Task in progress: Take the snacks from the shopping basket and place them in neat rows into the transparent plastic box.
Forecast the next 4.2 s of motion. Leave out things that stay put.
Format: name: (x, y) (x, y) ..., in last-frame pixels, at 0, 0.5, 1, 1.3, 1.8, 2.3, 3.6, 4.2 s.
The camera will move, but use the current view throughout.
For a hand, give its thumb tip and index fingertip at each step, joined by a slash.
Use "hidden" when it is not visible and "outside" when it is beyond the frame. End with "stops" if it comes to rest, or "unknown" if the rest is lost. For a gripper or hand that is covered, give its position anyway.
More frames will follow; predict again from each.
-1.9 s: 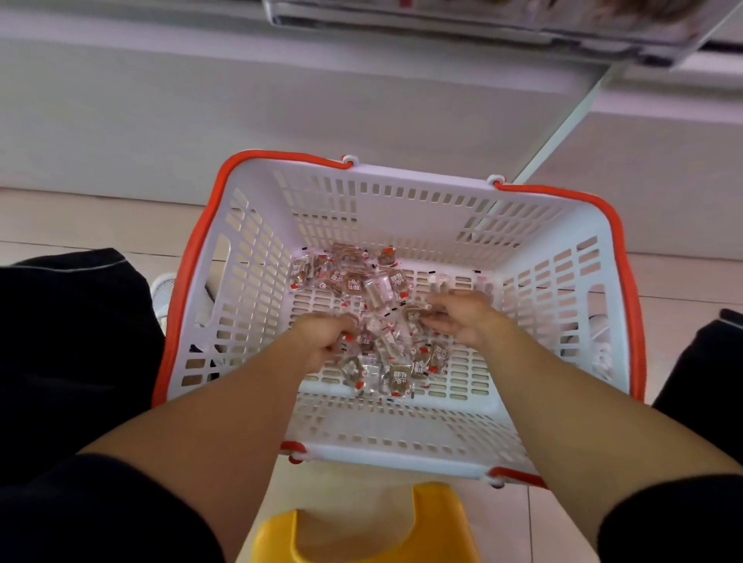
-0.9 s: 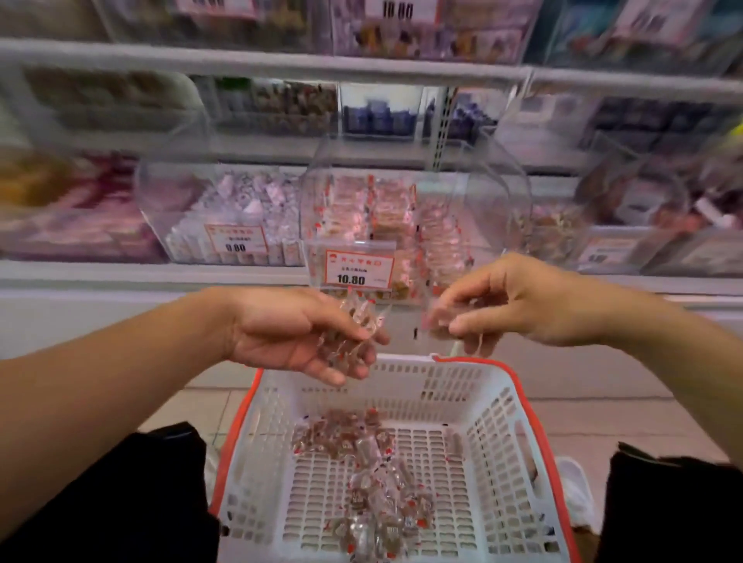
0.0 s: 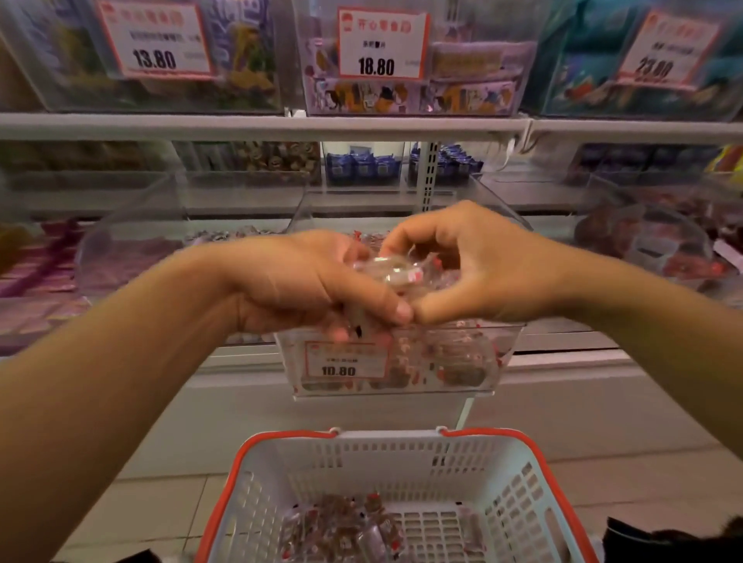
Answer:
bunch of clear-wrapped snacks: (395, 290) (390, 294) (392, 307) (391, 303) (388, 305) (382, 302) hidden hidden
left hand: (410, 324)/(412, 295) (389, 296)/(387, 288) (382, 310)/(380, 297) (390, 322)/(375, 297) (389, 321)/(372, 295) (386, 322)/(382, 274) outside outside
right hand: (398, 320)/(379, 279) (392, 320)/(391, 288) (403, 325)/(385, 265) (401, 318)/(407, 293) (401, 315)/(402, 291) (391, 309)/(385, 266) outside/(462, 505) outside/(390, 553)

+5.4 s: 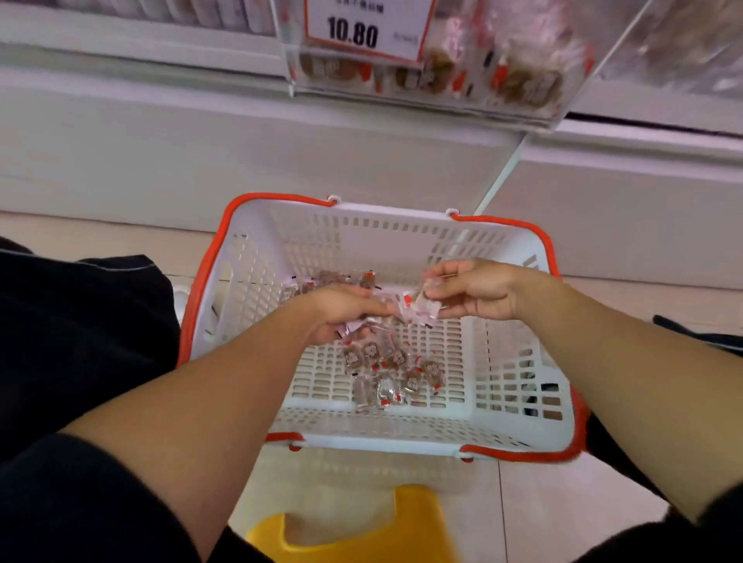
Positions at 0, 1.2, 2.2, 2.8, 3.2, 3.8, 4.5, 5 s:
bunch of clear-wrapped snacks: (389, 313) outside outside outside outside outside hidden hidden
left hand: (397, 316)/(393, 314) outside outside outside outside outside outside (349, 376)/(324, 346)
right hand: (427, 295)/(419, 281) outside outside outside outside outside outside (415, 403)/(444, 352)

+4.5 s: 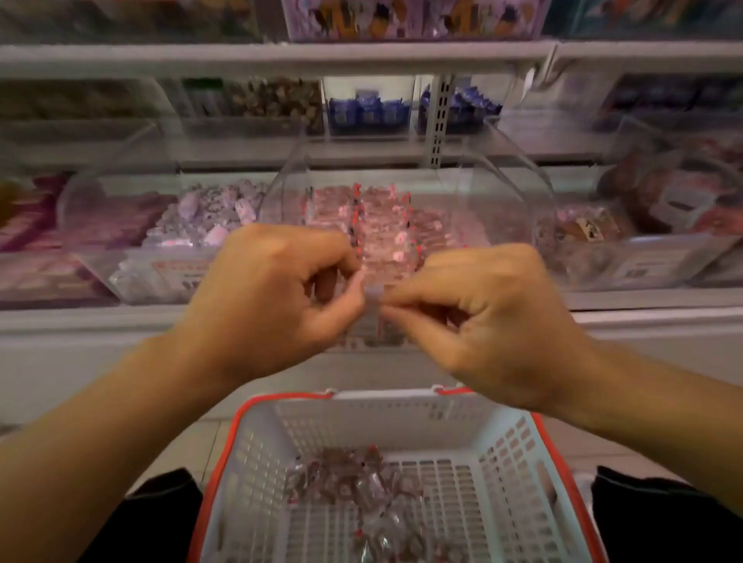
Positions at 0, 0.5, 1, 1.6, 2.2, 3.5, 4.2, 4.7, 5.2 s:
bunch of clear-wrapped snacks: hidden outside outside outside (390, 413) (386, 263) (383, 255) (388, 234) (414, 246)
left hand: (361, 274)/(350, 288) outside/(333, 553) (400, 544)/(395, 562) (400, 551)/outside (391, 400)/(397, 414) (372, 287)/(362, 272) (387, 273)/(374, 262) (402, 292)/(405, 223) (419, 316)/(415, 229)
right hand: (387, 308)/(384, 313) outside/(464, 538) outside/(414, 551) outside/(383, 543) (441, 441)/(424, 411) (423, 264)/(417, 249) (405, 252)/(388, 223) (402, 262)/(378, 184) (399, 266)/(389, 230)

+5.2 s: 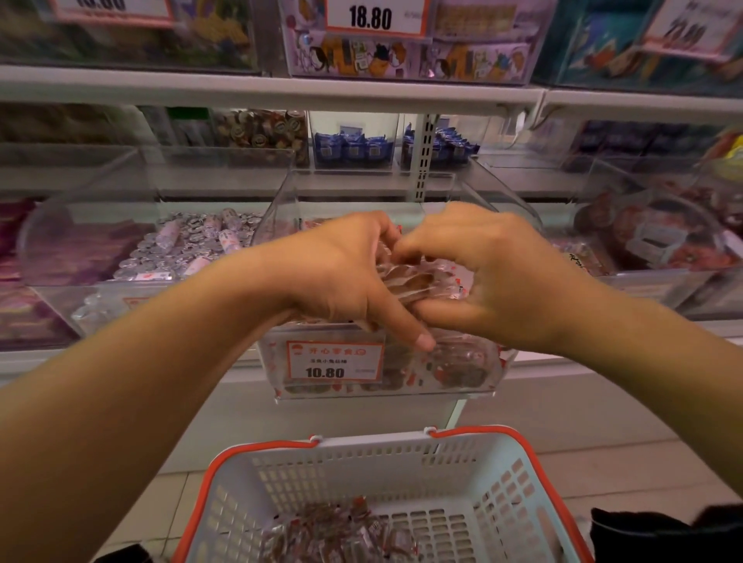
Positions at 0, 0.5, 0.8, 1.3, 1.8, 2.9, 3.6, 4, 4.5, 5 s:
bunch of clear-wrapped snacks: (418, 282) (414, 225) (416, 229) stops
bunch of clear-wrapped snacks: hidden hidden hidden hidden outside (333, 553) outside outside (377, 562) (380, 497)
left hand: (429, 358)/(416, 264) (389, 292)/(377, 251) (389, 290)/(377, 254) (388, 290)/(377, 253) (386, 335)/(353, 364) (313, 531)/(302, 549) outside outside outside outside/(416, 521)
right hand: (403, 303)/(390, 265) (411, 236)/(424, 220) (427, 231)/(432, 221) (426, 222)/(423, 214) (426, 207)/(420, 210) outside/(347, 533) outside outside/(374, 547) (401, 558)/(381, 524) (417, 504)/(377, 452)

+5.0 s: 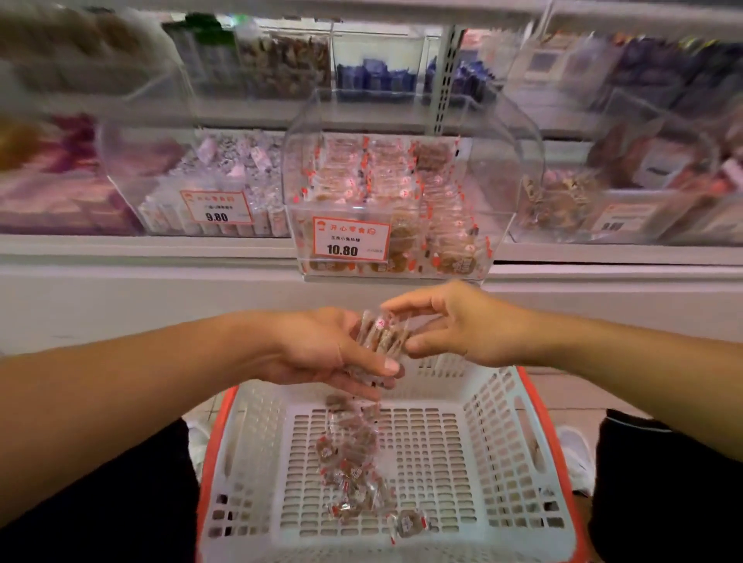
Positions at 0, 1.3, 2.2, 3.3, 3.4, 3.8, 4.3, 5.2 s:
bunch of clear-wrapped snacks: (381, 339) (445, 145) (430, 156) (427, 153) (427, 153) hidden hidden hidden
bunch of clear-wrapped snacks: hidden hidden hidden hidden (354, 469) (354, 469) (361, 476) (371, 461)
left hand: (394, 374)/(407, 356) (428, 116)/(430, 119) (389, 183)/(378, 185) (391, 171)/(373, 190) (385, 221)/(356, 245) (329, 478)/(309, 460) (364, 468)/(338, 472) (363, 492)/(363, 492)
right hand: (409, 349)/(381, 315) (436, 182)/(442, 144) (438, 168)/(425, 128) (423, 88)/(415, 78) (468, 144)/(451, 141) (400, 520)/(417, 477) (362, 502)/(395, 484) (397, 461)/(398, 458)

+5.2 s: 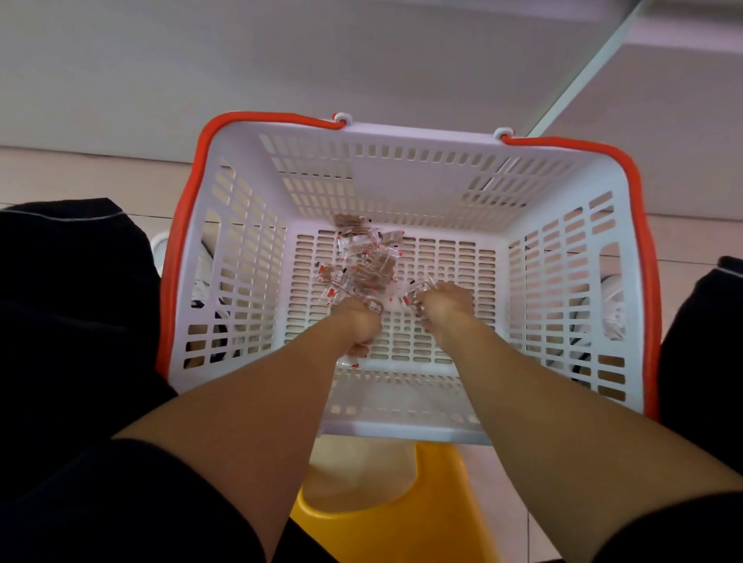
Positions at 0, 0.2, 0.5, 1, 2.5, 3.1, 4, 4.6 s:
bunch of clear-wrapped snacks: (389, 304) (380, 306) (371, 320) (370, 306) hidden hidden hidden outside
left hand: (375, 326)/(375, 324) (357, 288)/(358, 285) (381, 292)/(393, 312) (366, 279)/(375, 297) unknown
right hand: (417, 297)/(418, 295) (399, 312)/(405, 303) (382, 328)/(382, 302) (398, 308)/(404, 285) unknown

